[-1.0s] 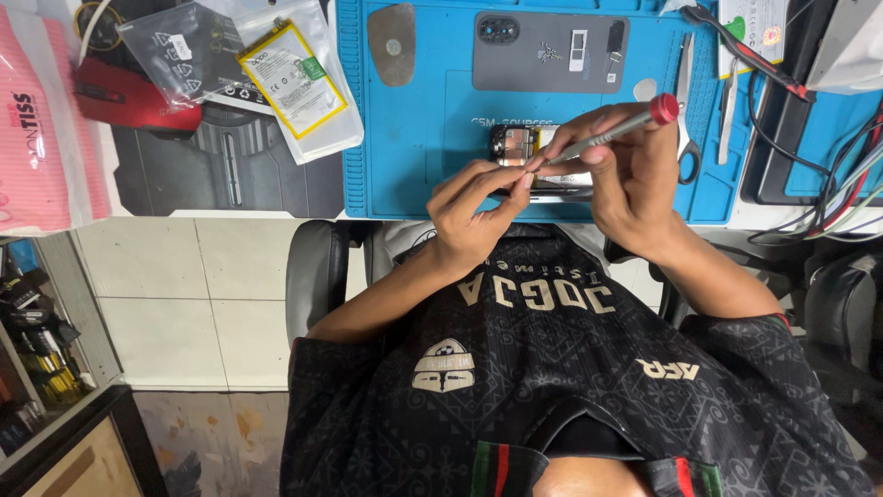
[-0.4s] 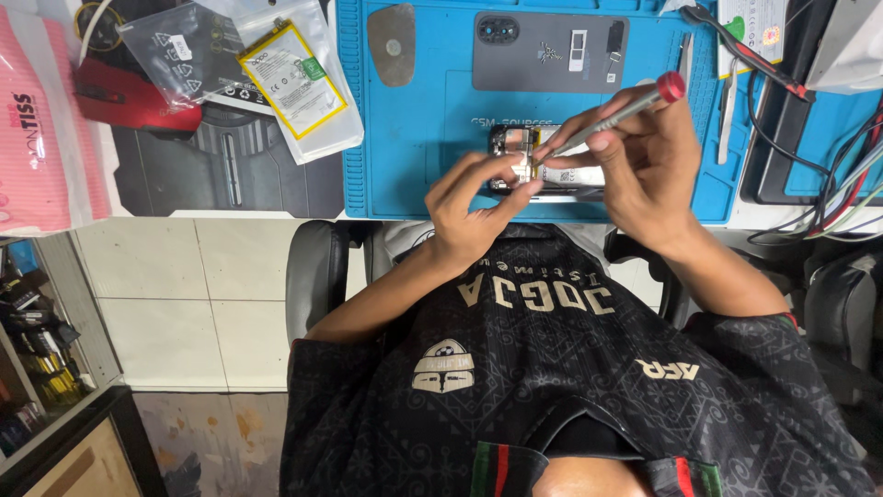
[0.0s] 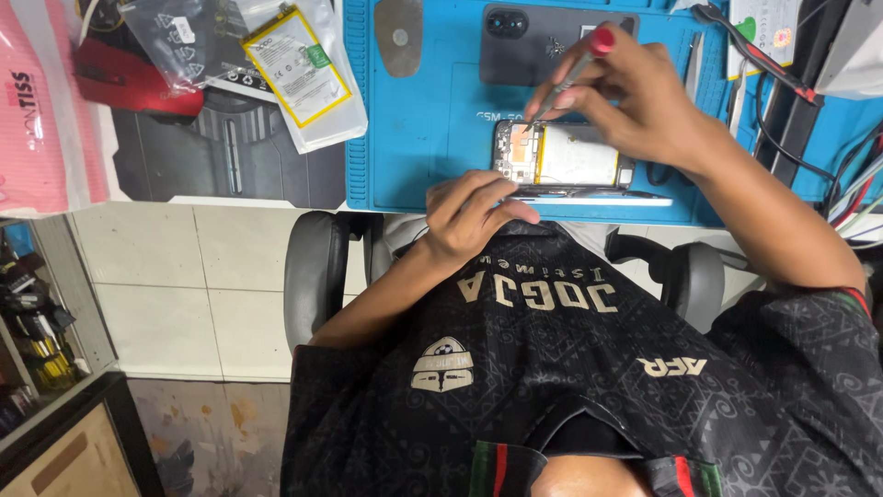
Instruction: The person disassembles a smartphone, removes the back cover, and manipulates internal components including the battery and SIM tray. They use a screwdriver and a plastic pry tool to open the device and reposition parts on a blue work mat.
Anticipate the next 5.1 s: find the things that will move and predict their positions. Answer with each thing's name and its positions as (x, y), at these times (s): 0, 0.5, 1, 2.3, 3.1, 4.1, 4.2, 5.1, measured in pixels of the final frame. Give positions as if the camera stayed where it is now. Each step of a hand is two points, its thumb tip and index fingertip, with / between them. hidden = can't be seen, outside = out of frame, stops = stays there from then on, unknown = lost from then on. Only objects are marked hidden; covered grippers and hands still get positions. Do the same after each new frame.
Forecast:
screwdriver with red cap: (568, 80) (534, 102) (531, 114) (527, 153) (537, 140) hidden hidden (597, 93)
phone screen panel with light blue edge: (586, 200) (586, 200) (589, 198) (581, 194) (581, 192) (565, 195) (567, 194) (592, 170)
left hand: (543, 221)/(511, 187) (539, 209)/(508, 196) (529, 186)/(504, 189) (507, 195)/(513, 186) (509, 190)/(515, 181) (512, 188)/(516, 178) (512, 188)/(516, 178) (510, 190)/(519, 166)
right hand: (563, 92)/(567, 74) (530, 112)/(531, 96) (524, 130)/(531, 110) (532, 154)/(506, 129) (561, 148)/(538, 131) (537, 153)/(536, 127) (527, 154)/(536, 129) (645, 122)/(631, 100)

